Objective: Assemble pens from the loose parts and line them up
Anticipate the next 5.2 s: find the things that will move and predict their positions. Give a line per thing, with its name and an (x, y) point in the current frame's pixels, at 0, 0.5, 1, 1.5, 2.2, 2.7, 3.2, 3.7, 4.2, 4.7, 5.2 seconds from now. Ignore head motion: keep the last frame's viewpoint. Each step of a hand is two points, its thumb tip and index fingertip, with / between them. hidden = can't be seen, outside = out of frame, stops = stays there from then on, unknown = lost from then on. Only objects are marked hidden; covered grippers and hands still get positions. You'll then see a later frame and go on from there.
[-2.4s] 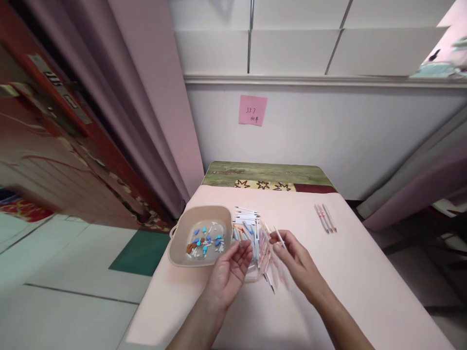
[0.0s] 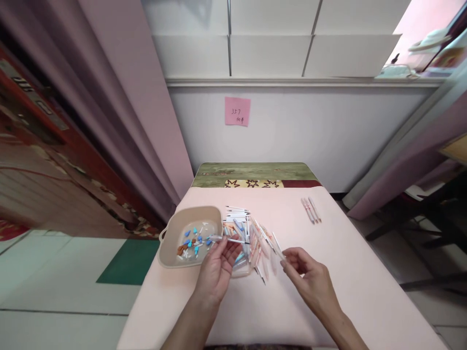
translucent pen upper barrel: (217, 238) (220, 238) (226, 240) (234, 242) (239, 243) (241, 244) (243, 245) (247, 242) (253, 246) (305, 209) (303, 207)
white ink refill: (236, 241) (242, 245) (249, 248) hidden hidden hidden hidden hidden hidden hidden hidden
pale pink pen lower barrel: (278, 253) (271, 256) (271, 257) (258, 251) (262, 252) (264, 254) (266, 257) (268, 260) (265, 263) (311, 219) (307, 215)
left hand: (228, 240)/(228, 237) (231, 242)/(231, 239) (239, 242)/(238, 240) (249, 243)/(247, 244) (252, 244)/(251, 245) (254, 245)/(253, 247) (256, 246)/(255, 246) (260, 248)/(258, 248) (265, 250)/(261, 252) (263, 267)/(262, 267) (246, 283)/(246, 284)
right hand: (285, 264)/(285, 262) (283, 263)/(280, 259) (280, 264)/(276, 259) (274, 259)/(268, 255) (271, 258)/(272, 262) (269, 259)/(271, 260) (267, 262)/(269, 259) (266, 265)/(271, 267) (268, 266)/(268, 274) (310, 217)/(312, 220) (306, 215)/(308, 217)

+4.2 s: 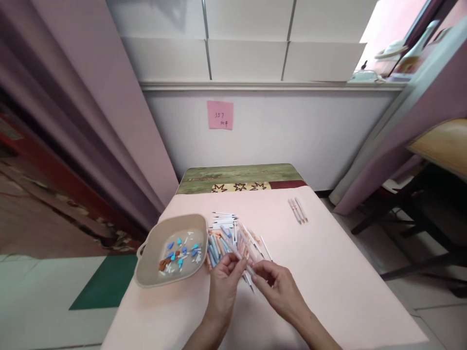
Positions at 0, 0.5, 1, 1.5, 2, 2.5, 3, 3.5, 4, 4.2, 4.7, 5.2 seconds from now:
translucent pen upper barrel: (237, 256) (291, 211) (290, 209) (292, 213) stops
pale pink pen lower barrel: (251, 272) (297, 221) (294, 216) (296, 220) stops
white ink refill: hidden hidden hidden hidden hidden hidden (235, 230) (243, 218) (280, 238) (280, 240) stops
left hand: (249, 259)/(246, 261) (249, 277)/(248, 277) (231, 297)/(231, 298) (206, 302)/(208, 303) (209, 301)/(209, 298) (207, 302)/(209, 302) (207, 303)/(208, 303) (205, 304)/(208, 304) (220, 301)/(221, 297) (228, 292)/(229, 290) (235, 273)/(238, 274) (241, 247)/(242, 242)
right hand: (252, 276)/(253, 285) (297, 219)/(298, 221) (293, 217)/(295, 219) (273, 245)/(275, 249) (275, 245)/(275, 248) (276, 246)/(276, 250) (239, 232)/(239, 232) (241, 217)/(244, 222) (279, 235)/(278, 233) (278, 236)/(277, 236) stops

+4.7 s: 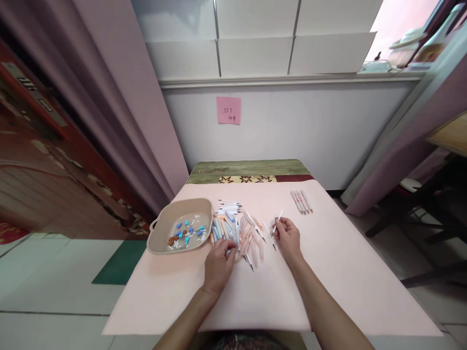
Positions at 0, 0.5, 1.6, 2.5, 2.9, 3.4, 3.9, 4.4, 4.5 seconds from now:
white ink refill: (277, 223) (276, 222) (270, 230) (271, 236) (291, 229) stops
translucent pen upper barrel: hidden (240, 223) (238, 235) (227, 259) (220, 257) (217, 257) stops
left hand: (234, 248)/(237, 250) (242, 228)/(242, 224) (242, 236)/(242, 235) (226, 259)/(228, 256) (219, 258)/(220, 253) (215, 259)/(217, 253) stops
right hand: (276, 219)/(276, 223) (276, 220)/(276, 223) (272, 224)/(270, 223) (265, 226)/(265, 228) (211, 211)/(209, 212) (197, 204)/(194, 205) (192, 224)/(190, 224) (183, 244)/(179, 244) (186, 243)/(184, 243)

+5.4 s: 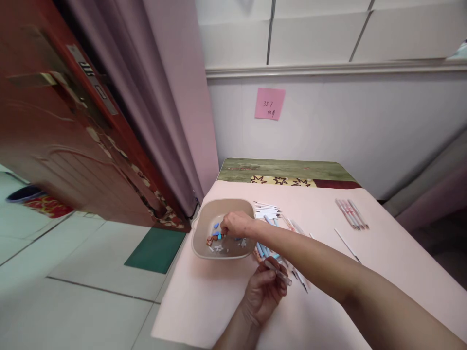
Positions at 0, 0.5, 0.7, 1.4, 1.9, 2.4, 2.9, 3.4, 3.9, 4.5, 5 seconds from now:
white ink refill: (348, 246) (348, 246) (348, 246) (348, 246) (348, 246) (348, 246) (347, 236) (324, 276) (317, 280) (306, 282) (290, 267)
translucent pen upper barrel: (278, 273) (279, 274) (279, 275) (286, 256) (312, 268) (316, 272) (296, 258) (293, 262) (289, 266) (283, 270) (272, 262)
small white clicker part: hidden hidden (229, 214) (310, 248) (339, 278) (341, 282) hidden hidden hidden hidden hidden
left hand: (276, 274)/(276, 265) (277, 274)/(277, 266) (277, 274)/(277, 268) (283, 259)/(284, 254) (306, 268)/(310, 264) (315, 274)/(317, 272) (291, 260)/(298, 258) (291, 261)/(296, 261) (287, 263)/(289, 264) (295, 273)/(297, 272) (277, 268)/(276, 262)
right hand: (230, 234)/(226, 235) (229, 245)/(228, 245) (235, 223)/(233, 222) (317, 252)/(308, 245) (347, 280)/(339, 279) (347, 287)/(343, 285) (360, 245)/(360, 249) (352, 293)/(342, 289) (346, 298)/(336, 294) (328, 296)/(324, 287) (322, 237)/(320, 240)

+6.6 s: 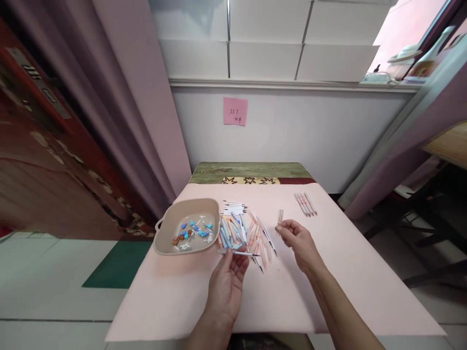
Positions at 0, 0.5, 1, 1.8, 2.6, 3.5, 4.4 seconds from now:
white ink refill: (247, 254) (242, 251) (235, 250) (246, 253) (243, 255) (241, 257) hidden
translucent pen upper barrel: (225, 252) (220, 252) (216, 251) (223, 252) (217, 253) (216, 254) (229, 257)
peach patterned pen barrel: (280, 218) (284, 261) (284, 240) (286, 244) stops
pale pink pen lower barrel: hidden hidden hidden (271, 251) (270, 260) (269, 264) (255, 264)
left hand: (232, 250)/(235, 247) (228, 251)/(230, 246) (223, 252)/(223, 244) (231, 252)/(234, 248) (228, 252)/(230, 249) (228, 253)/(230, 251) (240, 256)/(242, 254)
right hand: (278, 227)/(278, 227) (267, 258)/(269, 252) (289, 245)/(286, 241) (277, 252)/(278, 254) (280, 265)/(279, 265) (277, 270)/(275, 269) (269, 271)/(269, 267)

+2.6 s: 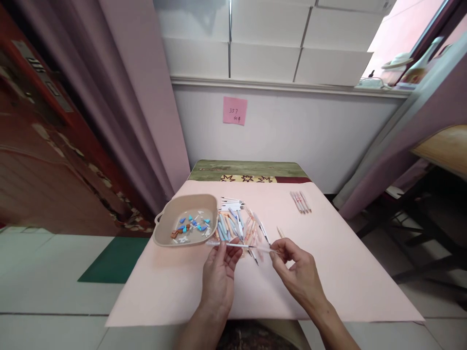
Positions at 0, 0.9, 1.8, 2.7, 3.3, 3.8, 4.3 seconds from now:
translucent pen upper barrel: (215, 244) (215, 244) (227, 247) (225, 246) (226, 246) (229, 246) (232, 245)
pale pink pen lower barrel: (266, 250) (264, 253) (251, 253) (250, 254) (250, 257) (251, 256) (253, 260)
left hand: (226, 243)/(228, 240) (226, 244)/(227, 242) (238, 246)/(239, 245) (239, 246)/(239, 245) (241, 248)/(242, 246) (244, 248)/(244, 247) (245, 250)/(247, 249)
right hand: (275, 254)/(274, 255) (271, 259)/(270, 258) (264, 259)/(264, 255) (261, 260)/(263, 263) (261, 260)/(264, 269) (259, 261)/(262, 266) (257, 266)/(262, 269)

